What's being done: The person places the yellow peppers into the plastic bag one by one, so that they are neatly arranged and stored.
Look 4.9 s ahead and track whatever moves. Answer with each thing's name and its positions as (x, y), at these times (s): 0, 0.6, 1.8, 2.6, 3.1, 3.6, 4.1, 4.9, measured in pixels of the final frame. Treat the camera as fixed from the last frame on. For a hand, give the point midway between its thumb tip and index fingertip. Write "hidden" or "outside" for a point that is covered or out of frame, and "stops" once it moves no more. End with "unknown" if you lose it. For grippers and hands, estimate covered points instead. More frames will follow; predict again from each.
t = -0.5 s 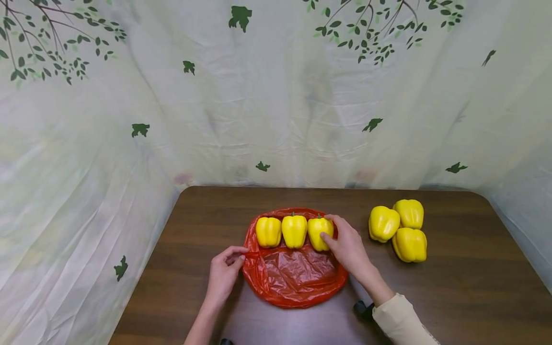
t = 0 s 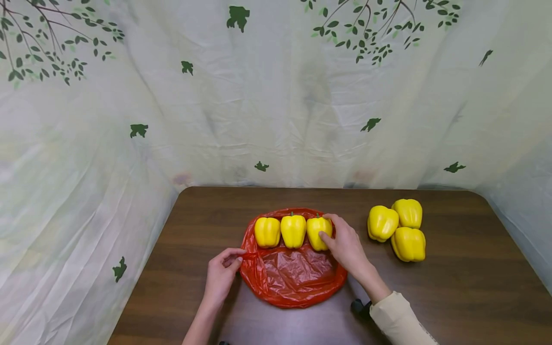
yellow bell pepper: (408, 244) (408, 244) (408, 244) (408, 246) (407, 245) (398, 243) (375, 243) (330, 250)
right hand: (313, 226) (313, 227) (389, 224) (405, 238) (404, 242) (394, 240) (372, 239) (325, 245)

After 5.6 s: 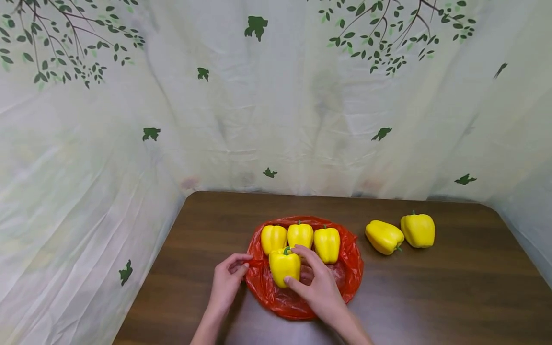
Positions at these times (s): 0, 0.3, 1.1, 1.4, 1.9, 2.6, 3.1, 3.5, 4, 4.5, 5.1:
yellow bell pepper: (285, 266) (278, 268) (270, 273) stops
right hand: (280, 262) (271, 263) (263, 267) (265, 265) (282, 265) (330, 268) (363, 275) (394, 268) (431, 256) (429, 242) (429, 227)

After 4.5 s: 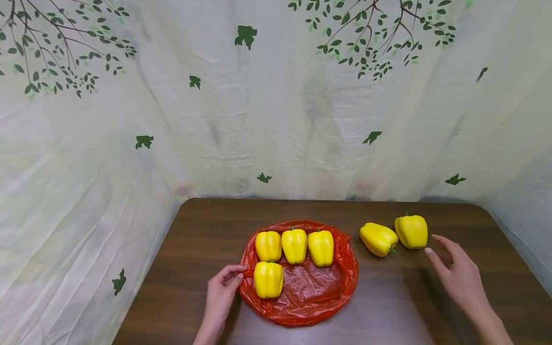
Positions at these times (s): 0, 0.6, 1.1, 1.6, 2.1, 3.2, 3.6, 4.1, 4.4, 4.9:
yellow bell pepper: (411, 232) (411, 232) (410, 231) (410, 231) (410, 237) (394, 235) (376, 243) (359, 253) (348, 258) (330, 269)
right hand: (421, 242) (420, 227) (417, 222) (409, 218) (406, 226) (393, 231) (374, 237) (358, 245) (347, 250) (327, 262)

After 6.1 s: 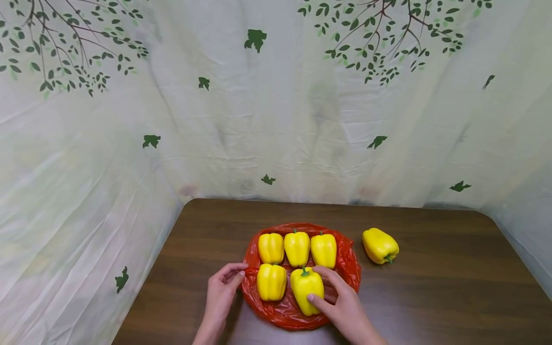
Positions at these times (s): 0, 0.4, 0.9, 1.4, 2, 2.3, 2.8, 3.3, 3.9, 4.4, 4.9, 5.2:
right hand: (301, 280) (295, 281) (294, 280) (297, 284) (321, 274) (339, 270) (363, 263) (380, 252) (378, 251) (374, 248) (378, 251) (378, 252)

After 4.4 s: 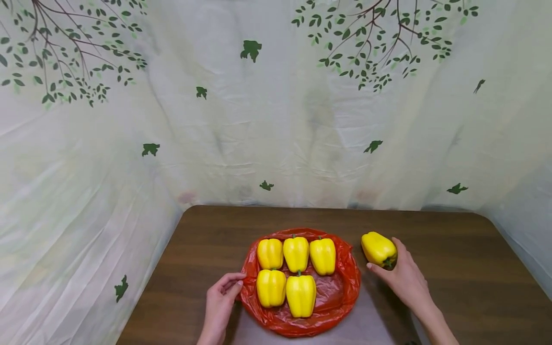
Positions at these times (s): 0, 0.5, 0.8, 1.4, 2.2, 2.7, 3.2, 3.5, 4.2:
yellow bell pepper: (379, 249) (380, 249) (382, 251) (384, 258) (378, 256) (364, 260) (346, 269) (338, 273) (331, 282)
right hand: (373, 251) (377, 255) (377, 255) (381, 260) (378, 256) (360, 253) (344, 266) (332, 268) (320, 277)

